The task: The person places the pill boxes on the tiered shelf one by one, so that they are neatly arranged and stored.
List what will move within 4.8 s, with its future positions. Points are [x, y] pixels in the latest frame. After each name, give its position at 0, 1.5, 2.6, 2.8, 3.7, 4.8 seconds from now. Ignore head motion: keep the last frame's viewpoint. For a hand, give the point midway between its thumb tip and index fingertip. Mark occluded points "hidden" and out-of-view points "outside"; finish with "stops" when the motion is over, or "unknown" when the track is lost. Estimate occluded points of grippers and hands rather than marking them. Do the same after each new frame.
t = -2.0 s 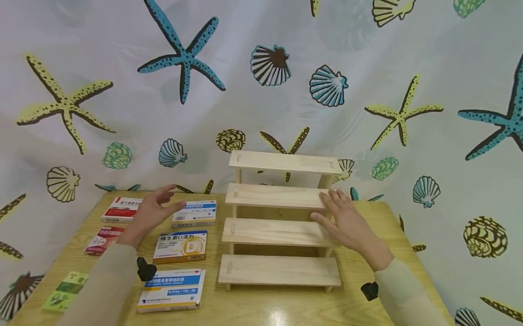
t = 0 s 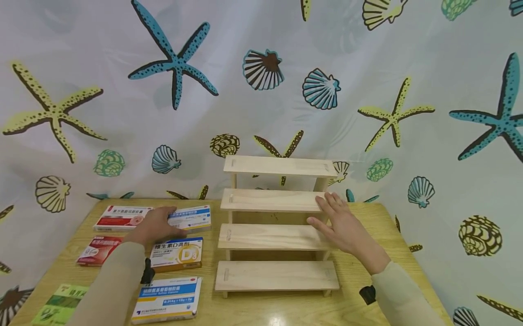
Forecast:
blue and white pill box: [189, 219] [183, 188] [212, 162] [221, 160] [257, 156] [301, 160]
left hand: [178, 214] [171, 189] [195, 167] [202, 164] [234, 158] [274, 160]

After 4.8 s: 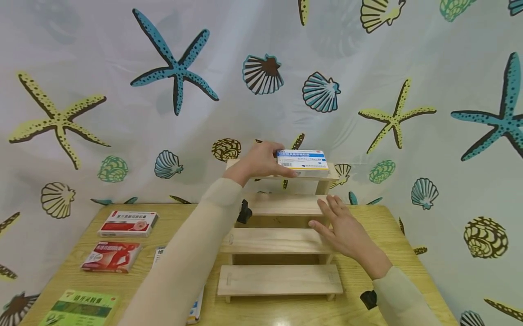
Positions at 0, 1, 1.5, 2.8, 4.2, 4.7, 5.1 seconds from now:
left hand: [276, 163] [278, 166] [277, 164] [209, 165] [172, 221] [170, 235] [170, 243]

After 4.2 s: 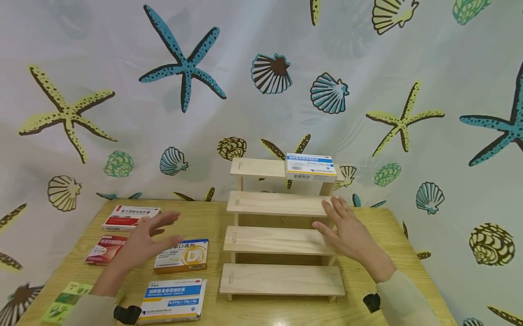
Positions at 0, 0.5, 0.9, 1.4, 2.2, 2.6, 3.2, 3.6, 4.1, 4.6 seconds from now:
orange and white vitamin D box: [181, 255] [181, 255] [181, 255] [183, 257] [183, 258] [187, 249] [183, 231] [189, 218] [201, 198] [208, 187]
left hand: [176, 218] [174, 232] [173, 239] [172, 245] [168, 248] [167, 244] [164, 226] [167, 211] [170, 197] [177, 187]

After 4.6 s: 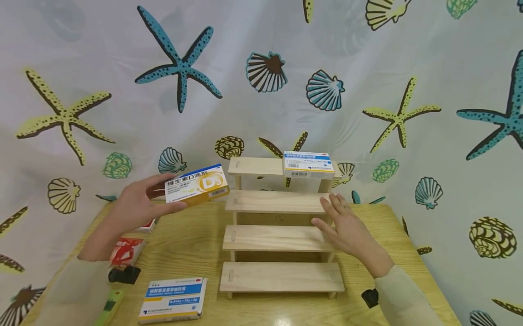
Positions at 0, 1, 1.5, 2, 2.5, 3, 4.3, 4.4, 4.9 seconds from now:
orange and white vitamin D box: [196, 186] [217, 172] [229, 168] [238, 165] [248, 164] [254, 164] [259, 162] stops
left hand: [176, 187] [196, 174] [206, 170] [216, 165] [225, 164] [229, 163] [234, 159] stops

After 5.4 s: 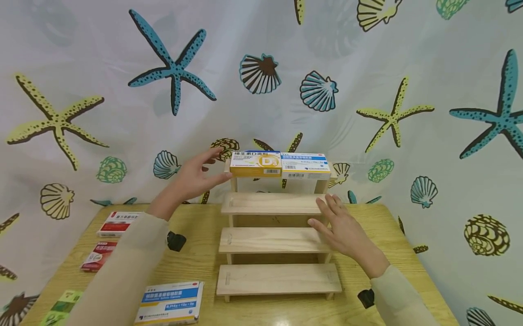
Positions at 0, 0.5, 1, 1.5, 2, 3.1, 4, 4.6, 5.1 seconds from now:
blue and white pill box: [169, 303] [169, 303] [169, 303] [169, 303] [169, 303] [169, 305] [169, 296] [173, 275] [188, 255]
left hand: [217, 161] [194, 201] [182, 236] [173, 261] [166, 275] [162, 287] [161, 283] [163, 266] [177, 248]

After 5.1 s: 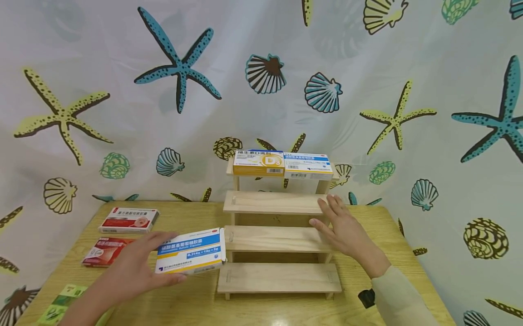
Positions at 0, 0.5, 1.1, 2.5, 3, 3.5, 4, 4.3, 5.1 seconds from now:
blue and white pill box: [191, 252] [208, 230] [236, 212] [273, 202] [278, 202] stops
left hand: [179, 245] [192, 225] [217, 209] [252, 198] [256, 195] [260, 195] [258, 193] [250, 193] [202, 199]

